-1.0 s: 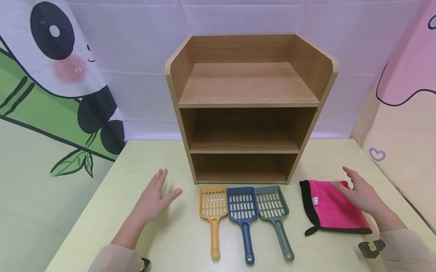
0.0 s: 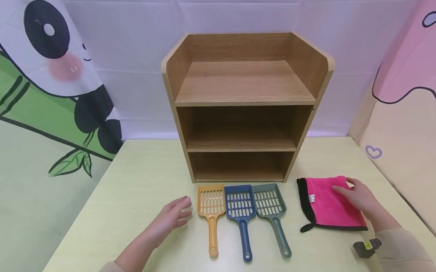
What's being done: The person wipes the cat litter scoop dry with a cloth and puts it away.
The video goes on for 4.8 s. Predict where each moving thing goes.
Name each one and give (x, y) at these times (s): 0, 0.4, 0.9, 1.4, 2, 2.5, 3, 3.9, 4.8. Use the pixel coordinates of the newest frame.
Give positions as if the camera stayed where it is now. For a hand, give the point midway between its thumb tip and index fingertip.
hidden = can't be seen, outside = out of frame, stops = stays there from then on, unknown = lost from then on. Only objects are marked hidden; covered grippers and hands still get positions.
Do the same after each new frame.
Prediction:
yellow litter scoop: (212, 211) (212, 211) (211, 211) (202, 206) (198, 203) (200, 186) (234, 182) (252, 182) (252, 172)
pink cloth with black trim: (330, 202) (330, 203) (330, 203) (332, 201) (334, 196) (329, 188) (314, 186) (282, 182) (278, 173)
left hand: (184, 197) (191, 215) (203, 218) (191, 218) (178, 209) (178, 196) (207, 190) (230, 188) (231, 179)
right hand: (334, 182) (331, 185) (331, 184) (334, 181) (332, 176) (328, 167) (312, 160) (270, 170) (265, 160)

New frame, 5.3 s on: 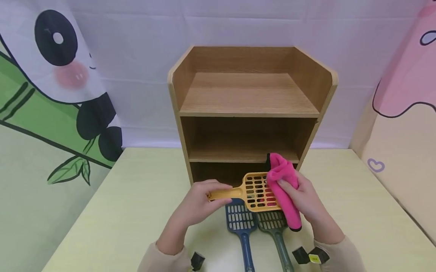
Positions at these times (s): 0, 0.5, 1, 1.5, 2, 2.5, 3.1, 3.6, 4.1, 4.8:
yellow litter scoop: (251, 193) (254, 216) (257, 217) (260, 205) (261, 194) (258, 187) (262, 173) (270, 172) stops
pink cloth with black trim: (284, 187) (266, 201) (271, 200) (281, 189) (287, 184) (290, 181) (285, 181) (282, 183) (284, 182) (288, 181)
left hand: (227, 194) (233, 208) (238, 213) (237, 204) (237, 197) (236, 192) (244, 186) (254, 193) (254, 197) (253, 196)
right hand: (270, 172) (250, 197) (253, 200) (268, 184) (276, 174) (280, 168) (278, 163) (273, 171) (279, 169) (285, 165)

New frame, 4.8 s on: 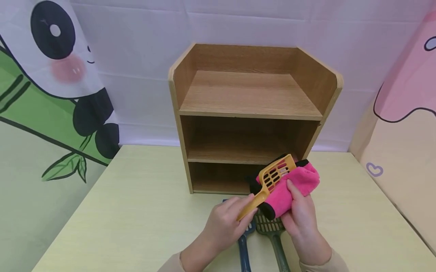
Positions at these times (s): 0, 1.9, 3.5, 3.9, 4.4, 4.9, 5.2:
yellow litter scoop: (268, 181) (261, 195) (253, 190) (253, 194) (249, 196) (253, 197) (256, 195)
pink cloth with black trim: (287, 188) hidden (311, 180) (287, 193) (271, 194) (272, 194) (274, 192)
left hand: (250, 204) (234, 197) (226, 194) (228, 196) (234, 198) (237, 200) (237, 200)

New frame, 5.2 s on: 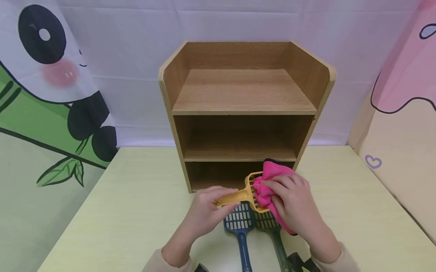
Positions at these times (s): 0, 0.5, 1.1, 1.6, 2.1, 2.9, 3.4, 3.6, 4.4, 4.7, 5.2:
yellow litter scoop: (251, 193) (251, 190) (249, 195) (251, 191) (252, 190) (254, 199) (256, 215) (257, 212) (257, 198) (256, 193) (251, 177)
pink cloth with black trim: (270, 189) (274, 188) (268, 190) (273, 187) (275, 186) (286, 182) (271, 206) (273, 201) (284, 189) (287, 183) (290, 186)
left hand: (233, 198) (231, 195) (234, 199) (233, 196) (232, 194) (231, 199) (238, 211) (237, 209) (233, 202) (234, 199) (227, 189)
right hand: (260, 189) (266, 183) (256, 189) (264, 184) (269, 181) (280, 172) (258, 197) (261, 192) (277, 177) (281, 168) (286, 164)

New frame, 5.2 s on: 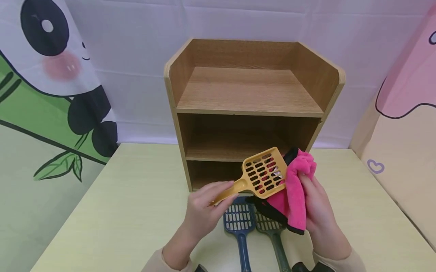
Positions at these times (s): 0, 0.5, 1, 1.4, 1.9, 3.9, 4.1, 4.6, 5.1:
yellow litter scoop: (254, 178) (260, 174) (263, 177) (264, 177) (263, 184) (261, 195) (260, 194) (259, 194) (248, 209)
pink cloth with black trim: (293, 188) (276, 190) (272, 195) (274, 195) (281, 190) (299, 194) (297, 193) (295, 190) (280, 209)
left hand: (230, 190) (240, 193) (246, 199) (248, 201) (247, 202) (234, 200) (234, 200) (233, 200) (224, 208)
right hand: (289, 166) (272, 172) (266, 180) (270, 178) (278, 173) (281, 174) (280, 171) (283, 167) (260, 194)

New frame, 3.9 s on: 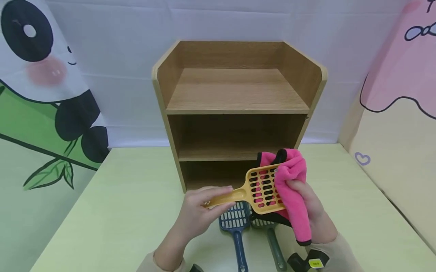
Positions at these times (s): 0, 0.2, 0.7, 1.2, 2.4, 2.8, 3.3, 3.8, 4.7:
yellow litter scoop: (253, 191) (252, 191) (250, 191) (241, 206) (255, 190) (243, 176) (203, 128) (190, 101) (191, 93)
pink cloth with black trim: (289, 189) (287, 188) (285, 185) (272, 204) (288, 180) (306, 176) (304, 176) (302, 178) (300, 179)
left hand: (227, 198) (227, 198) (225, 198) (218, 206) (230, 197) (212, 187) (172, 145) (169, 113) (182, 118)
right hand: (271, 170) (270, 167) (273, 163) (252, 190) (281, 166) (300, 158) (302, 159) (298, 161) (295, 162)

